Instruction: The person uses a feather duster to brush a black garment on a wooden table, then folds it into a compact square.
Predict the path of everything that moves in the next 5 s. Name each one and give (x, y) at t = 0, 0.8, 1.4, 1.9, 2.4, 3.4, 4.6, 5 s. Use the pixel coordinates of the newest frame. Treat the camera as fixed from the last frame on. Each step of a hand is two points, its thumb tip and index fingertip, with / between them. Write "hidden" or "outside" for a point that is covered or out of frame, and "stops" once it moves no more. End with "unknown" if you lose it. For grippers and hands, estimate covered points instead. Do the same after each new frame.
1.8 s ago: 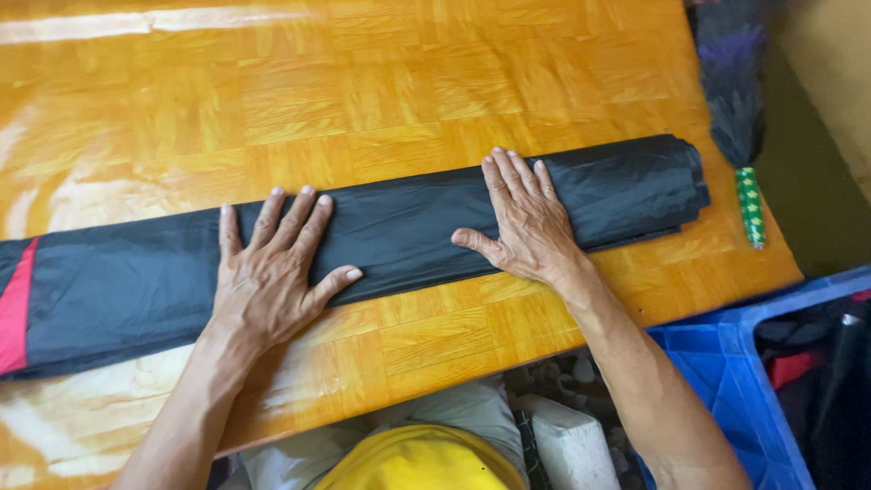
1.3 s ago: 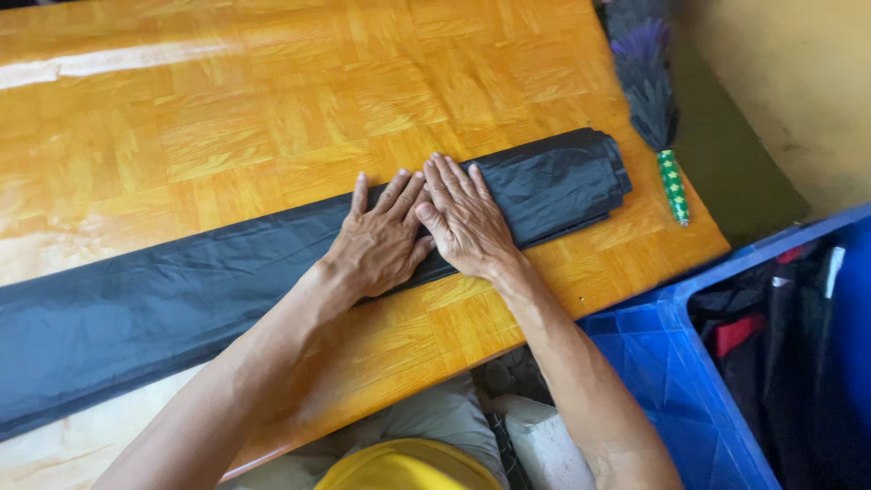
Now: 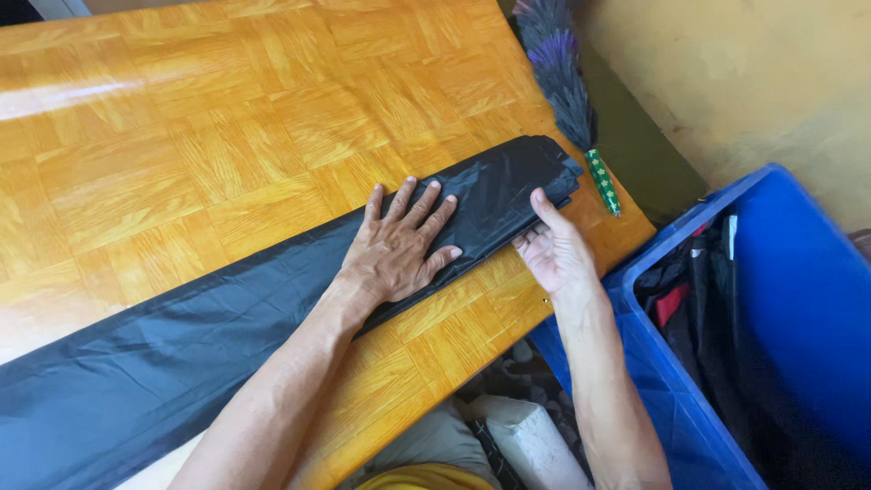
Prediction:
black garment with red stripe: (299, 297) (272, 313) (242, 321) (238, 325) (226, 332) (210, 336) (176, 364) (112, 397)
left hand: (460, 253)/(454, 202) (452, 259)/(453, 186) (412, 199)/(404, 164) (402, 202)/(400, 184) (388, 214)/(388, 189) (389, 232)/(393, 210) (381, 231)/(356, 223) (310, 187)/(339, 223)
right hand: (531, 187)/(527, 192) (485, 223)/(488, 209) (476, 265)/(433, 220) (419, 214)/(416, 175) (400, 230)/(404, 179) (381, 283)/(390, 222) (409, 237)/(435, 218) (362, 283)/(389, 223)

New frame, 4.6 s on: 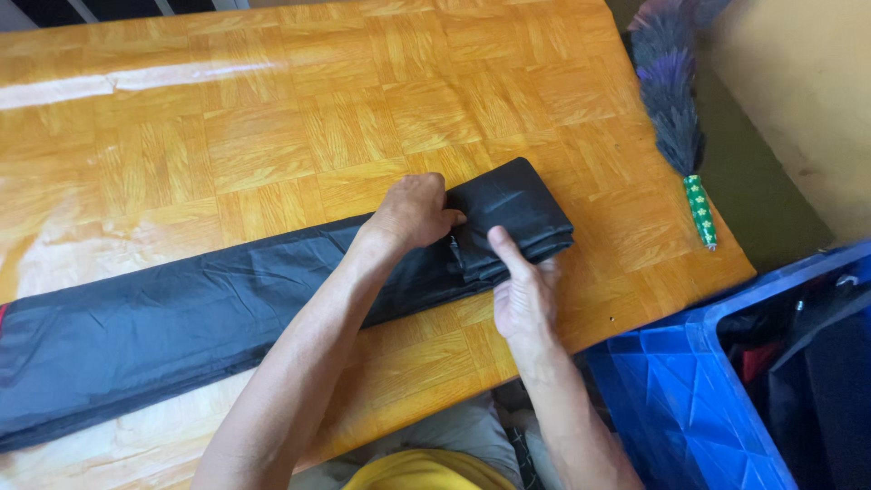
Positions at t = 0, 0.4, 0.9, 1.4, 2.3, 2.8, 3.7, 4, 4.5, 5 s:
black garment with red stripe: (272, 297) (225, 308) (173, 321) (173, 320) (166, 324) (170, 323) (154, 321) (228, 291) (238, 286) (242, 290)
left hand: (461, 219)/(439, 209) (408, 166)/(424, 206) (364, 234)/(343, 212) (345, 234)/(343, 214) (345, 282)/(332, 223) (341, 280)/(329, 222) (354, 307)/(319, 235) (414, 299)/(391, 215) (414, 296)/(400, 226) (414, 294)/(399, 226)
right hand: (488, 226)/(515, 214) (438, 259)/(474, 207) (410, 294)/(387, 236) (368, 309)/(390, 221) (369, 248)/(408, 189) (352, 264)/(384, 198) (371, 257)/(346, 211) (412, 249)/(395, 201) (410, 251)/(462, 183) (446, 228)/(476, 188)

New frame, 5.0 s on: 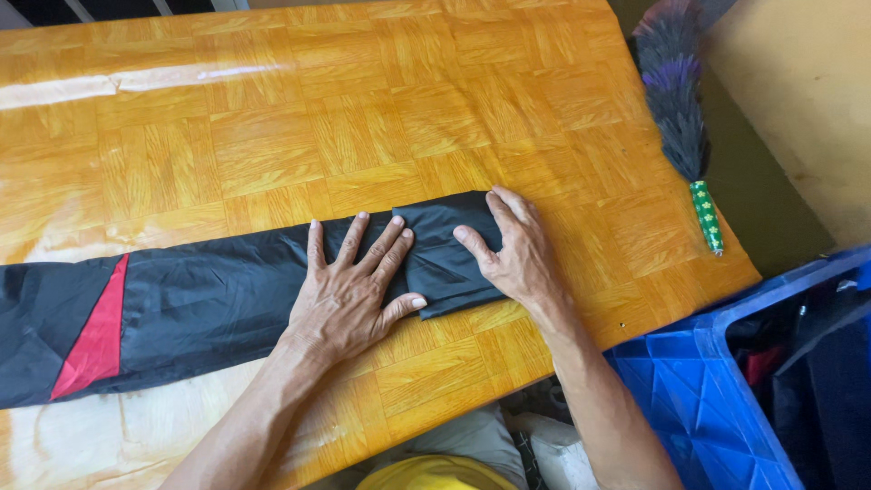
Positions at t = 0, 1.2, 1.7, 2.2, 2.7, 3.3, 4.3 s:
black garment with red stripe: (252, 297) (248, 297) (240, 299) (273, 288) (271, 281) (285, 274) (258, 277)
left hand: (426, 301)/(411, 232) (424, 300)/(404, 235) (380, 296)/(341, 248) (186, 392)/(208, 366) (229, 284)/(192, 302) (232, 265)/(201, 280) (204, 282)/(181, 275)
right hand: (457, 234)/(487, 194) (415, 237)/(417, 190) (408, 243)/(403, 201) (406, 245)/(401, 201) (405, 239)/(401, 199) (405, 240)/(402, 199) (315, 160)/(287, 129)

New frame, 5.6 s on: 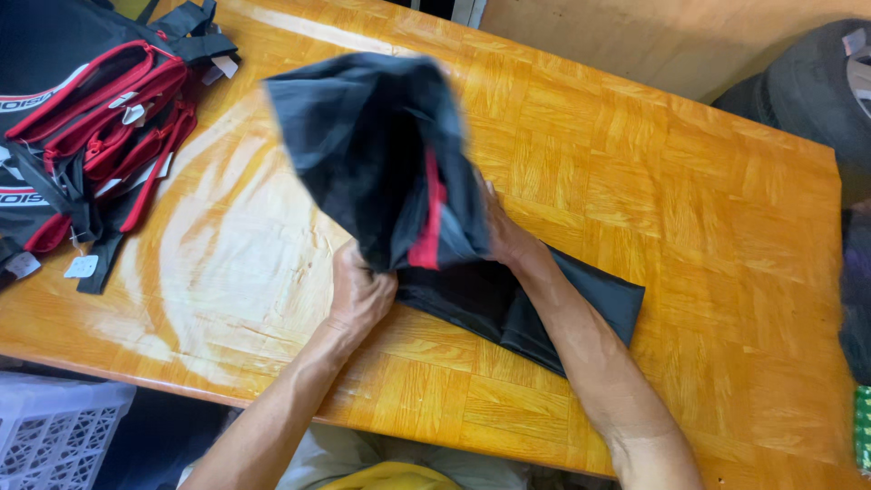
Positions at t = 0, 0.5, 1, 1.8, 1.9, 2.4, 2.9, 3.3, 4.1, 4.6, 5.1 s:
black garment with red stripe: (435, 252) (487, 266) (501, 283) (508, 287) (509, 289) (520, 296) (526, 298) (512, 290) stops
left hand: (381, 265)/(394, 259) (393, 275)/(438, 227) (508, 226)/(488, 254) (509, 283)/(501, 264) (513, 285)/(500, 265) (512, 332)/(547, 281) (535, 320)/(549, 276) (530, 324)/(546, 297) (530, 333)/(539, 301) (527, 322)/(529, 310) (529, 345)/(513, 330)
right hand: (426, 209)/(408, 201) (486, 189)/(461, 186) (525, 144)/(471, 154) (560, 242)/(568, 263) (571, 238)/(570, 264) (635, 223)/(605, 256) (588, 223)/(580, 263) (579, 231)/(575, 267) (550, 236)/(553, 251) (557, 235)/(557, 241) (565, 236)/(559, 245)

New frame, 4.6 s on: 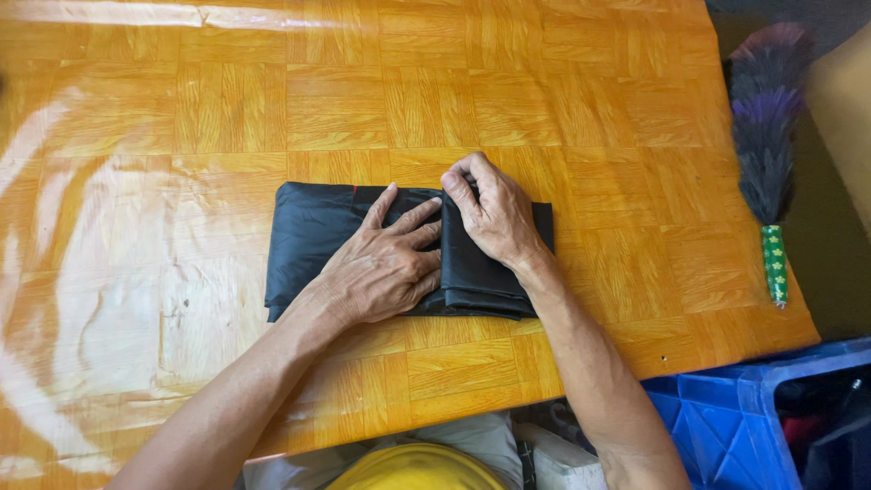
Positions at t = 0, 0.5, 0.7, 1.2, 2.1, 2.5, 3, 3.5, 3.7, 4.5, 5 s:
black garment with red stripe: (419, 250) (417, 250) (415, 250) (414, 250) (423, 255) (430, 254) (428, 259) (426, 256) (433, 262) (438, 264) (432, 269)
left hand: (444, 275)/(446, 260) (450, 298)/(433, 287) (441, 300)/(445, 289) (442, 261)/(429, 246) (443, 275)/(448, 240) (440, 278)/(448, 242) (440, 282)/(447, 242) (441, 284)/(454, 212) (450, 291)/(459, 216) (456, 291)/(462, 214) (443, 317)/(466, 226)
right hand: (447, 174)/(453, 179) (457, 172)/(457, 183) (450, 175)/(451, 184) (433, 187)/(445, 193) (447, 181)/(446, 193) (505, 225)/(519, 205) (444, 253)/(483, 198) (443, 260)/(473, 203) (451, 262)/(472, 204) (450, 271)/(456, 220) (450, 269)/(459, 218)

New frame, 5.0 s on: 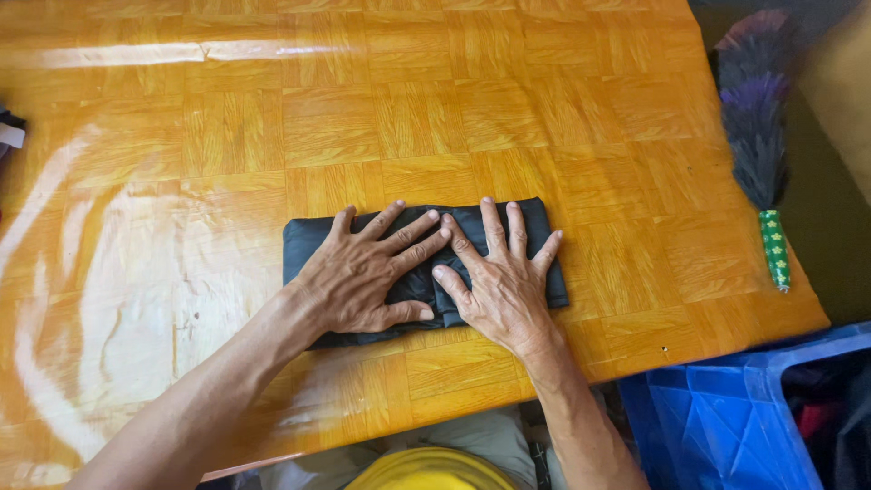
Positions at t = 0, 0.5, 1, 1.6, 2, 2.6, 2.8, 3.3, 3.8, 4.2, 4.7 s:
black garment with red stripe: (422, 272) (428, 269) (435, 261) (400, 254) (361, 266) (338, 275) (358, 269) (390, 231) (384, 212) (390, 217) (359, 221)
left hand: (434, 317)/(452, 229) (431, 289)/(448, 240) (420, 272)/(433, 243) (320, 251)/(241, 177) (338, 271)/(297, 249) (325, 263)/(287, 231) (329, 276)/(274, 206) (399, 275)/(345, 196) (389, 251)/(350, 199) (389, 249)/(350, 201) (386, 252)/(349, 194)
right hand: (440, 271)/(447, 222) (467, 260)/(507, 190) (559, 212)/(529, 214) (482, 186)/(500, 170) (392, 191)/(376, 163) (312, 238)/(349, 162) (373, 181)/(426, 150) (434, 169)/(449, 170) (432, 216)/(456, 176) (436, 205)/(461, 181) (333, 272)/(385, 202)

